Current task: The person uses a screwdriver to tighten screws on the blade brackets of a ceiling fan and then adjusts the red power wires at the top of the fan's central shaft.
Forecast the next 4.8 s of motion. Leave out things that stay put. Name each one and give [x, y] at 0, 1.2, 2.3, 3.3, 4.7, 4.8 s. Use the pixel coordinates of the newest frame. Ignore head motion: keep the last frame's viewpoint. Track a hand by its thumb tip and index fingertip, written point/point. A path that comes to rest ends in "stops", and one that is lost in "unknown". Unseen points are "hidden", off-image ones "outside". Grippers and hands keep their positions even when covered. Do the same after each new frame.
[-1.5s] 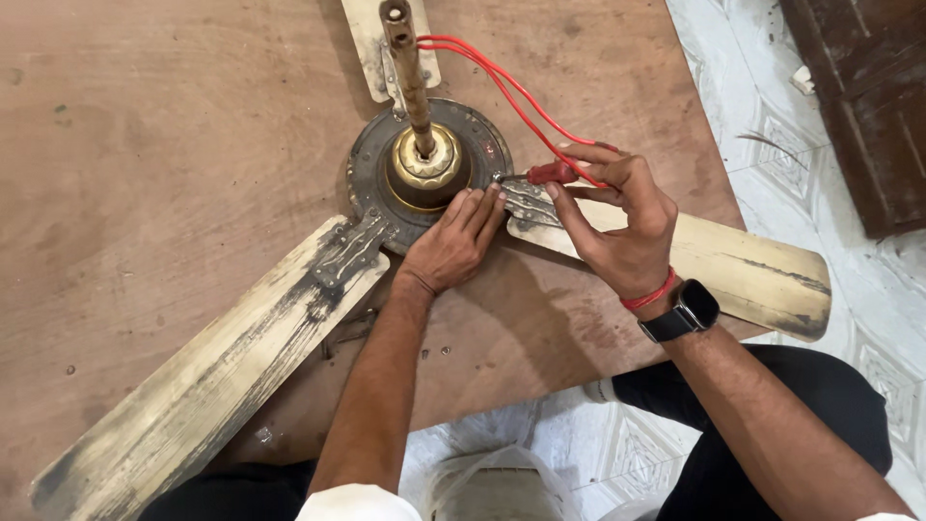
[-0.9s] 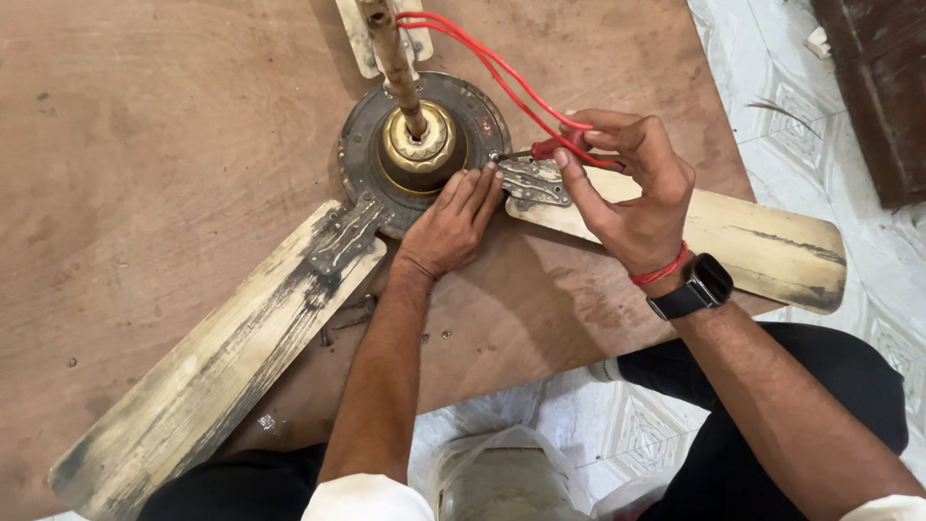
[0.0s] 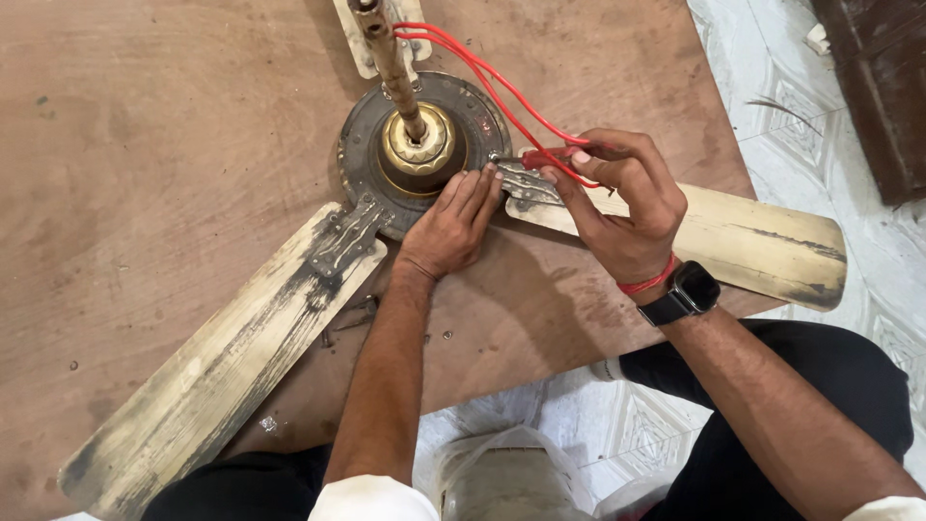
red-handled screwdriver: [541, 158] [525, 145] [521, 129] stops
red power wires: [495, 82] [512, 85] stops
right hand: [551, 171]/[583, 162] [533, 153]/[563, 140] [530, 130]/[554, 120] [521, 126]/[542, 123] [526, 125]/[554, 123] [523, 128]/[556, 120]

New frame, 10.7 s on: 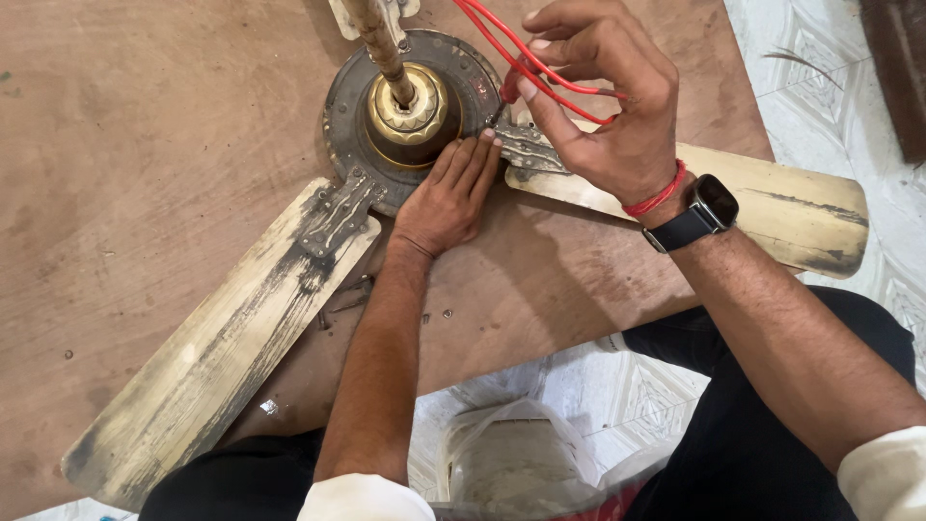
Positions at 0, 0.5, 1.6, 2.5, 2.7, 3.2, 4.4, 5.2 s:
right hand: [533, 82]/[553, 67] [535, 83]/[556, 66] [542, 83]/[556, 57] [532, 76]/[556, 61] [544, 75]/[554, 58] [543, 74]/[550, 54] [533, 72]/[542, 50] [538, 76]/[540, 45]

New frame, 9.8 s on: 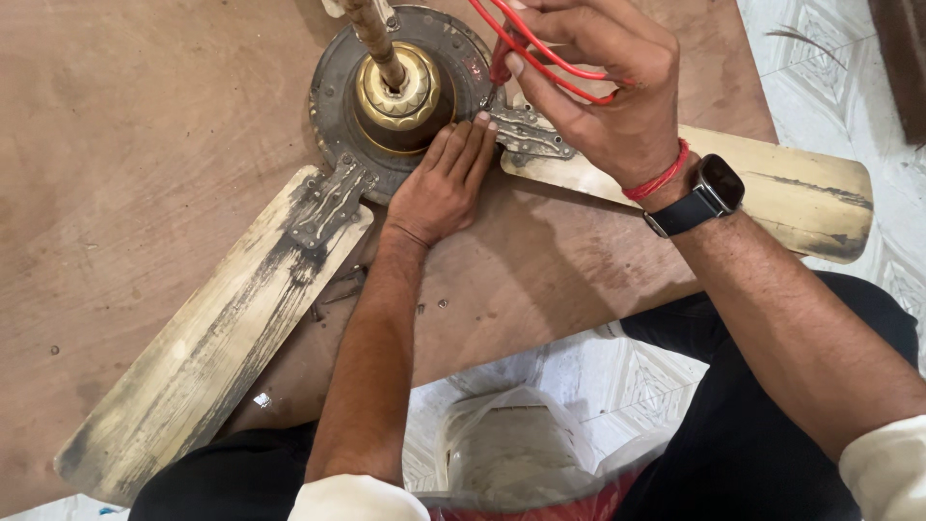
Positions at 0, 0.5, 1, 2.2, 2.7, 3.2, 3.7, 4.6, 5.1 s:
red-handled screwdriver: [501, 64] [501, 63] [501, 61] [502, 56] [506, 55] [516, 51] [572, 50] [549, 130] [550, 121]
red power wires: [522, 39] [525, 40] [525, 41] [529, 40] [534, 41] [501, 19] outside outside outside
cream fan blade: [702, 175] [702, 175] [702, 175] [702, 175] [702, 175] [702, 175] [702, 175] [701, 167] [694, 154]
left hand: [474, 175]/[486, 123] [472, 176]/[486, 123] [471, 185]/[486, 122] [472, 171]/[483, 119] [474, 172]/[482, 121] [473, 176]/[486, 120] [489, 192]/[485, 131] [431, 231]/[440, 177] [435, 226]/[444, 178]
right hand: [526, 57]/[531, 35] [511, 69]/[528, 44] [524, 57]/[529, 33] [499, 65]/[519, 39] [503, 55]/[522, 27] [503, 54]/[536, 17] [572, 15]/outside [527, 201]/[543, 79] [546, 185]/[535, 89]

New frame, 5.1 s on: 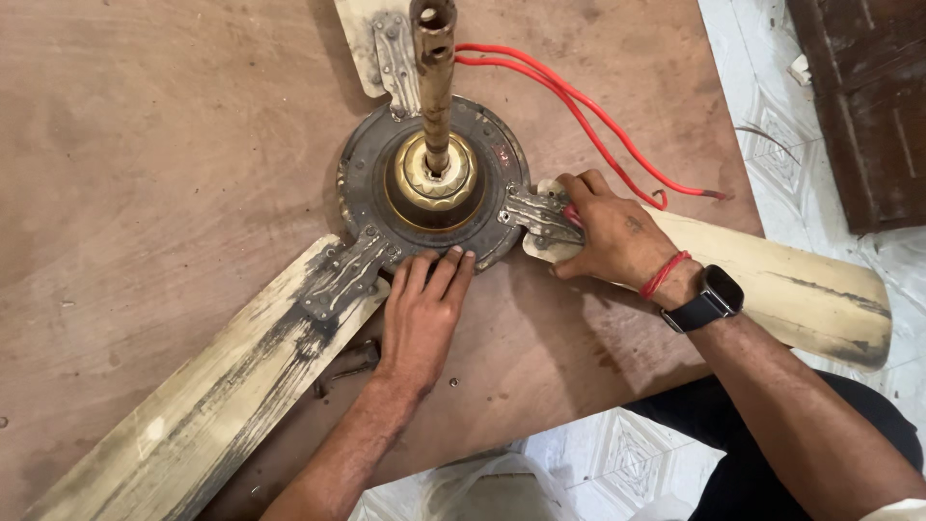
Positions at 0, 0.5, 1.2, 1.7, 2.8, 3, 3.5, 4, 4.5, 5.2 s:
red-handled screwdriver: [572, 213] [572, 213] [574, 213] [574, 213] [573, 212] [573, 211] [531, 295] [474, 384] stops
cream fan blade: [715, 269] [710, 267] [713, 264] [710, 257] [706, 252] [707, 252] [669, 252] stops
left hand: [448, 299]/[463, 253] [452, 295]/[464, 254] [449, 295]/[464, 255] [448, 297]/[465, 254] [449, 294]/[463, 254] [449, 290]/[464, 252] [447, 290]/[461, 256] [450, 291]/[461, 253] [461, 301]/[462, 254] [427, 291]/[447, 250]
right hand: [562, 271]/[559, 181] [564, 270]/[558, 182] [567, 271]/[561, 177] [567, 270]/[558, 174] [570, 271]/[560, 175] [571, 269]/[560, 173] [496, 298]/[505, 289] [461, 392]/[452, 382] [470, 386]/[473, 377] [464, 380]/[458, 368]

